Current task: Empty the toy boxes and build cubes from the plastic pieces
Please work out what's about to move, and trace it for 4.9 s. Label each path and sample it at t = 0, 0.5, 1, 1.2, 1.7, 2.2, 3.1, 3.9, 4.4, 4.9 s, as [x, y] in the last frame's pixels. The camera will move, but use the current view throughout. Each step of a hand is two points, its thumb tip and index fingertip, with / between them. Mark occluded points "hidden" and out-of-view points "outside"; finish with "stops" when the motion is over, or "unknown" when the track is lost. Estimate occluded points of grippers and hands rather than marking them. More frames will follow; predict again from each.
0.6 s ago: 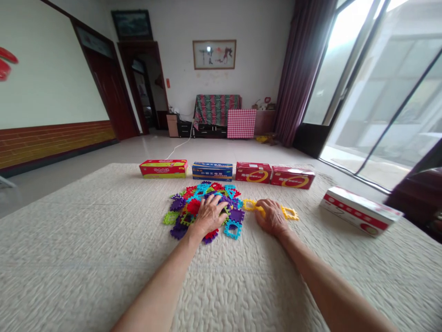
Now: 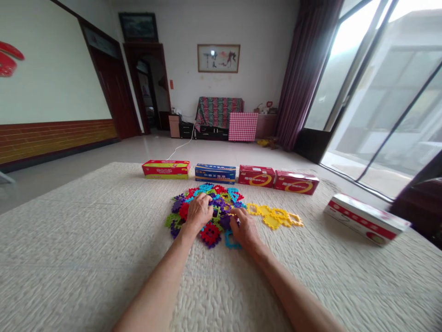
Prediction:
left hand: [210, 205]/[213, 202] [222, 213]/[226, 209] [214, 211]/[218, 208] [215, 211]/[219, 207] [215, 211]/[220, 208] [214, 211]/[220, 207] [215, 207]/[223, 205] [214, 211]/[214, 202] [191, 210]/[192, 205] [181, 210]/[186, 206]
right hand: [235, 216]/[229, 213] [235, 214]/[234, 207] [227, 215]/[234, 208] [228, 215]/[235, 208] [245, 206]/[244, 203] [261, 205]/[258, 199] [245, 208]/[240, 205] [232, 217]/[228, 215] [232, 217]/[228, 218] [230, 220]/[227, 217]

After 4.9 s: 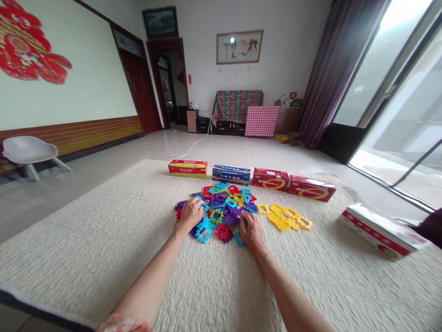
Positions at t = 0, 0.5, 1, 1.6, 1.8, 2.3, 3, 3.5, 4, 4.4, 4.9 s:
yellow window piece: hidden hidden hidden [195, 208] [194, 207] [192, 206] [202, 203] [218, 206] [238, 217] [275, 217] hidden
left hand: [201, 207]/[205, 204] [210, 207]/[213, 205] [196, 208]/[197, 207] [188, 204]/[191, 202] [195, 205]/[191, 199] [188, 203]/[187, 200] [204, 206]/[203, 197] [218, 206]/[214, 196] [192, 200]/[191, 196] [193, 205]/[192, 203] [196, 206]/[195, 203]
right hand: [243, 220]/[240, 217] [243, 219]/[240, 220] [244, 219]/[240, 220] [244, 220]/[240, 221] [244, 220]/[240, 220] [244, 220]/[240, 221] [244, 220]/[240, 221] [229, 218]/[232, 202] [235, 220]/[239, 204] [272, 219]/[276, 207] [267, 223]/[262, 212]

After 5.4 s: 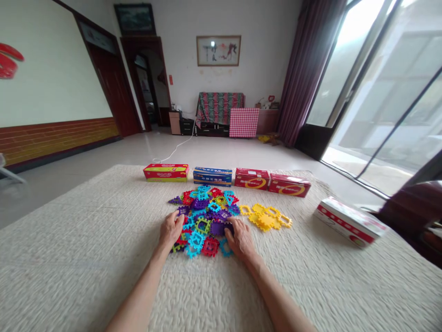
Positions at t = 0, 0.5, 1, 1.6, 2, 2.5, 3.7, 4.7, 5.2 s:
yellow toothed piece: hidden hidden hidden hidden hidden [214, 197] [263, 202] hidden hidden
yellow toothed piece: hidden hidden hidden hidden hidden hidden [221, 205] [221, 203] [222, 194]
left hand: [181, 215]/[180, 212] [205, 198]/[204, 190] [199, 205]/[199, 201] [211, 204]/[214, 199] [205, 203]/[210, 201] [206, 202]/[208, 193] [207, 202]/[211, 197] [214, 204]/[216, 206] [213, 205]/[215, 205]
right hand: [228, 229]/[227, 220] [231, 225]/[228, 223] [231, 226]/[228, 225] [231, 225]/[228, 226] [223, 206]/[220, 205] [215, 200]/[214, 200] [263, 200]/[261, 201] [224, 205]/[225, 206] [226, 195]/[230, 202]

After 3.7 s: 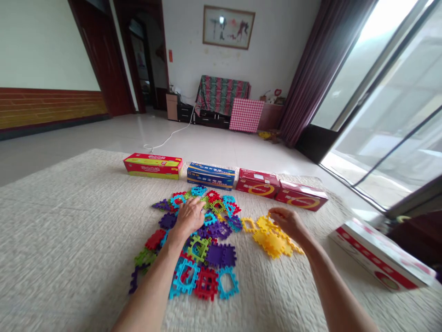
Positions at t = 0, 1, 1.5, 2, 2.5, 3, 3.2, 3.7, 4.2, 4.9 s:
yellow toothed piece: [219, 216] [218, 213] [222, 205] hidden hidden hidden hidden hidden hidden hidden
bunch of yellow plastic pieces: [275, 239] [275, 239] [275, 239] [275, 239] [282, 239] [284, 243] [279, 244] [279, 241] [288, 249] [288, 252]
pile of multicoloured plastic pieces: [192, 242] [189, 243] [190, 241] [188, 237] [187, 235] [182, 233] stops
left hand: [202, 212]/[207, 204] [210, 215]/[212, 217] [209, 215]/[211, 215] [228, 222]/[233, 220] [237, 230]/[239, 224] [254, 244]/[264, 238] [261, 238]/[269, 229] [267, 222]/[267, 216] [275, 225]/[276, 218] [274, 225]/[277, 220]
right hand: [273, 215]/[269, 215] [222, 215]/[223, 217] [227, 207]/[231, 216] unknown

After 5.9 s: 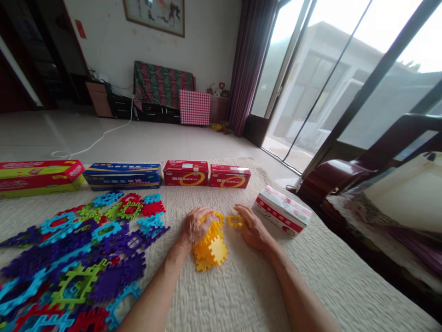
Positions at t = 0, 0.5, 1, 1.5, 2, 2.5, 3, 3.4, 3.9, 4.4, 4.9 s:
yellow square frame piece: [235, 220] [236, 220] [233, 208] [226, 201] stops
yellow square frame piece: hidden hidden hidden hidden [220, 223] [223, 220] [230, 224] [231, 224] [237, 218] [238, 216] [229, 200]
left hand: [212, 215]/[216, 213] [211, 215]/[216, 213] [201, 206]/[206, 206] [199, 204]/[204, 204] [199, 204]/[203, 203] [201, 204]/[204, 204] stops
right hand: [245, 228]/[234, 210] [238, 231]/[231, 211] [234, 215]/[230, 201] [231, 207]/[225, 201] [214, 229]/[214, 223] [218, 223]/[221, 220] [232, 217]/[228, 213] [236, 233]/[230, 223] [242, 216]/[236, 212] [240, 223]/[234, 213] [231, 209]/[227, 196]

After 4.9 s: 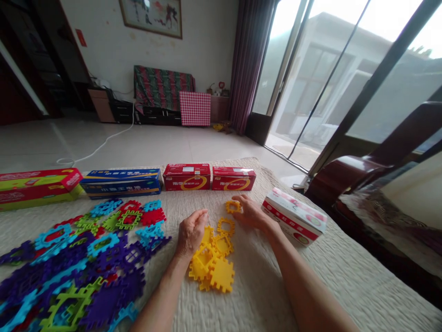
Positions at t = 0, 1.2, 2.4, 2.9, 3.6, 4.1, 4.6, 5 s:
yellow square frame piece: [225, 226] [226, 224] [241, 221] [228, 203] stops
solid yellow toothed tile: hidden [208, 235] [208, 235] [208, 235] [207, 236] [215, 212] [227, 222] [226, 224]
right hand: [236, 214]/[231, 201] [231, 232]/[223, 228] [245, 227]/[237, 218] [230, 209]/[226, 202] [211, 230]/[211, 233] [224, 213]/[223, 215] [240, 230]/[229, 222] [231, 232]/[219, 221]

